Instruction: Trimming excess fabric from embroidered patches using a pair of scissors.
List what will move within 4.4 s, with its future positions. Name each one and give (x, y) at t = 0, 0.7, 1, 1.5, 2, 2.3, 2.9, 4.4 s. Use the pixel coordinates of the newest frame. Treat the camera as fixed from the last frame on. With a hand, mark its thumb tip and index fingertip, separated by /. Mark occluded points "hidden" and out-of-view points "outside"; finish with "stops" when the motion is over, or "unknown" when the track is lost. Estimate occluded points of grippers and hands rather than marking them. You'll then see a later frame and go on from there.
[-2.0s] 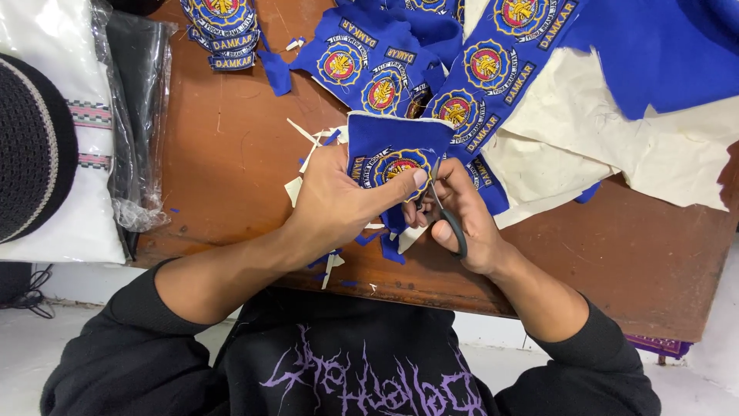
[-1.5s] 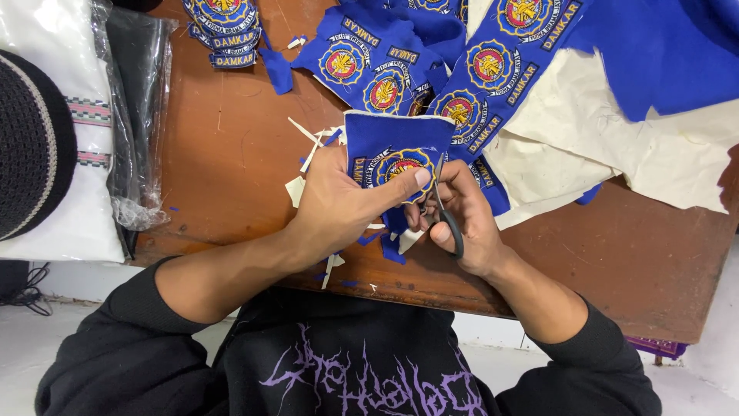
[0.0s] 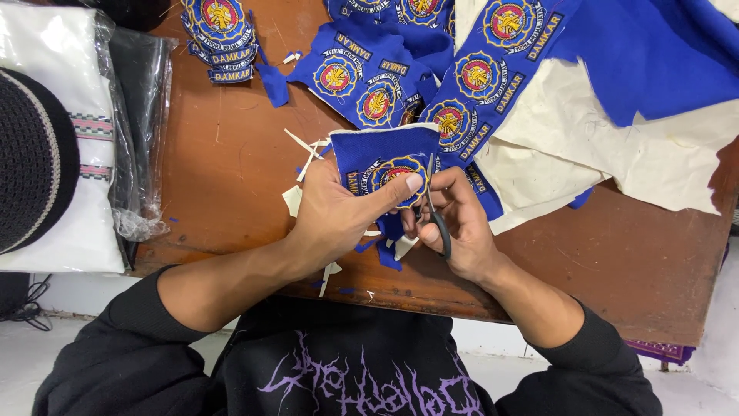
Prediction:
left hand: (422, 180)/(412, 176) (420, 177)/(408, 166) (422, 179)/(411, 173) (421, 177)/(410, 173) (414, 179)/(399, 165) (415, 175)/(403, 159) (407, 179)/(399, 161) (411, 186)/(405, 160)
right hand: (425, 231)/(421, 191) (424, 234)/(421, 194) (423, 234)/(421, 195) (423, 234)/(420, 195) (425, 231)/(425, 194) (434, 234)/(426, 199) (434, 244)/(420, 209) (435, 243)/(423, 207)

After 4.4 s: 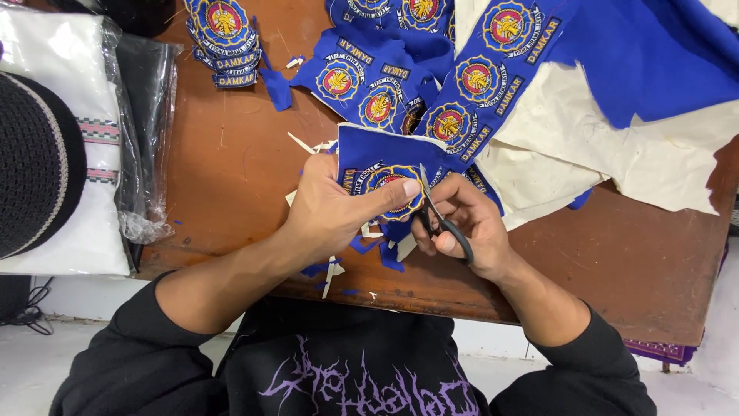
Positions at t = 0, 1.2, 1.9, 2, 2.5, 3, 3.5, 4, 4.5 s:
left hand: (414, 187)/(407, 162) (413, 189)/(413, 164) (411, 191)/(411, 168) (412, 191)/(411, 170) (413, 193)/(412, 173) (413, 197)/(415, 181) (417, 199)/(418, 185) (415, 200)/(415, 183) (406, 195)/(407, 179)
right hand: (438, 243)/(426, 208) (441, 247)/(425, 210) (440, 245)/(423, 212) (439, 246)/(426, 212) (439, 247)/(424, 212) (440, 251)/(426, 207) (449, 255)/(416, 189) (445, 256)/(421, 196) (442, 248)/(425, 201)

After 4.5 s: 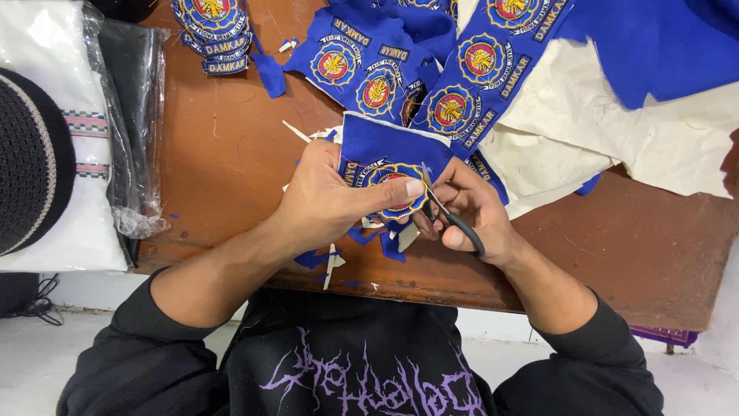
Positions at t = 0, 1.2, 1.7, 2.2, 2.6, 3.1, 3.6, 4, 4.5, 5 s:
left hand: (404, 186)/(405, 169) (423, 189)/(419, 172) (424, 180)/(422, 165) (411, 180)/(412, 159) (414, 184)/(419, 162) (411, 181)/(416, 163) (415, 177)/(418, 159) (411, 176)/(415, 156) stops

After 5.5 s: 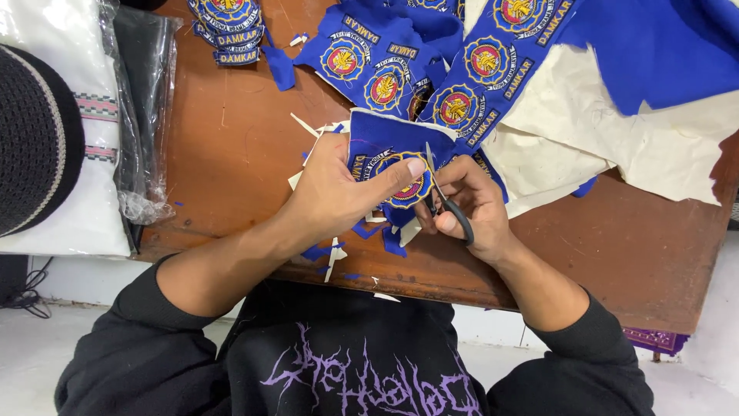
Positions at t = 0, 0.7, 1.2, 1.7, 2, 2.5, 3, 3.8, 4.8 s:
blue fabric piece with one embroidered DAMKAR patch: (397, 156) (398, 161) (399, 161) (405, 149) (395, 141) (397, 130) (396, 132) (405, 144) (408, 149)
left hand: (416, 166)/(419, 145) (410, 164)/(410, 146) (416, 164)/(416, 148) (420, 166)/(416, 154) (410, 153)/(406, 149) (416, 156)/(407, 161) (415, 158)/(408, 163) (415, 163)/(410, 178) (420, 168)/(414, 182)
right hand: (438, 221)/(432, 186) (436, 224)/(429, 189) (439, 223)/(430, 190) (443, 215)/(434, 186) (437, 214)/(428, 185) (434, 214)/(429, 183) (440, 215)/(424, 184) (442, 222)/(417, 152) (443, 217)/(427, 182)

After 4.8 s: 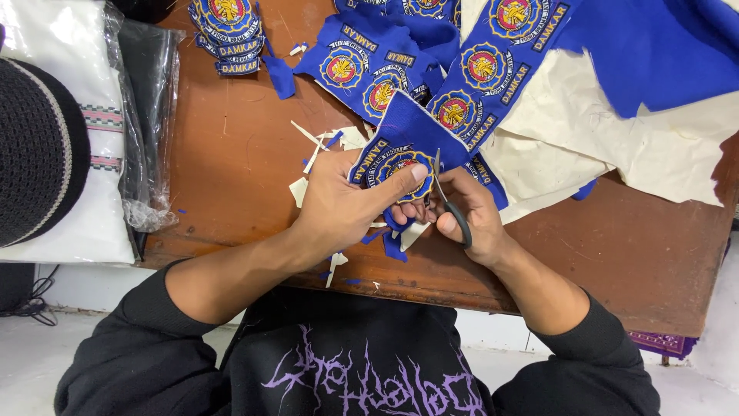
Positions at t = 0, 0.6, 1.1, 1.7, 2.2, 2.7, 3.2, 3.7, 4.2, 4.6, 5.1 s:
right hand: (443, 221)/(427, 186) (443, 222)/(429, 185) (445, 223)/(430, 186) (436, 229)/(423, 189) (439, 230)/(416, 186) (441, 228)/(421, 187) (439, 230)/(420, 188) (439, 230)/(418, 193) (437, 233)/(414, 192) (440, 230)/(417, 189) (429, 229)/(410, 180)

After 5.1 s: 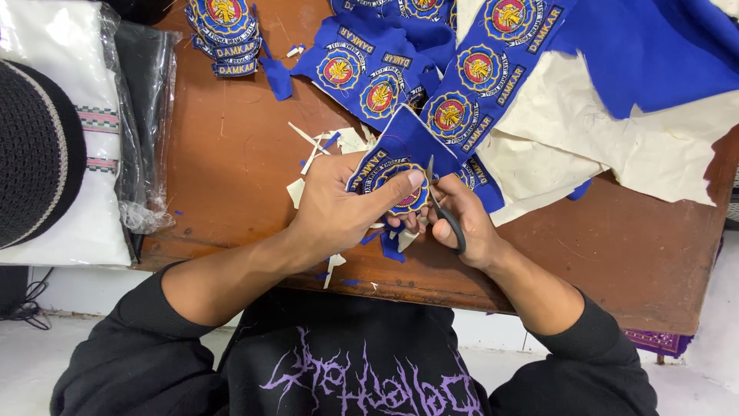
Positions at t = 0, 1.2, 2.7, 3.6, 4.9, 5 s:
left hand: (419, 181)/(422, 185) (410, 164)/(413, 153) (403, 182)/(410, 181) (408, 183)/(413, 177) (410, 176)/(410, 160) (409, 175)/(410, 159)
right hand: (427, 230)/(408, 181) (435, 226)/(414, 195) (435, 234)/(420, 166) (433, 232)/(422, 182) stops

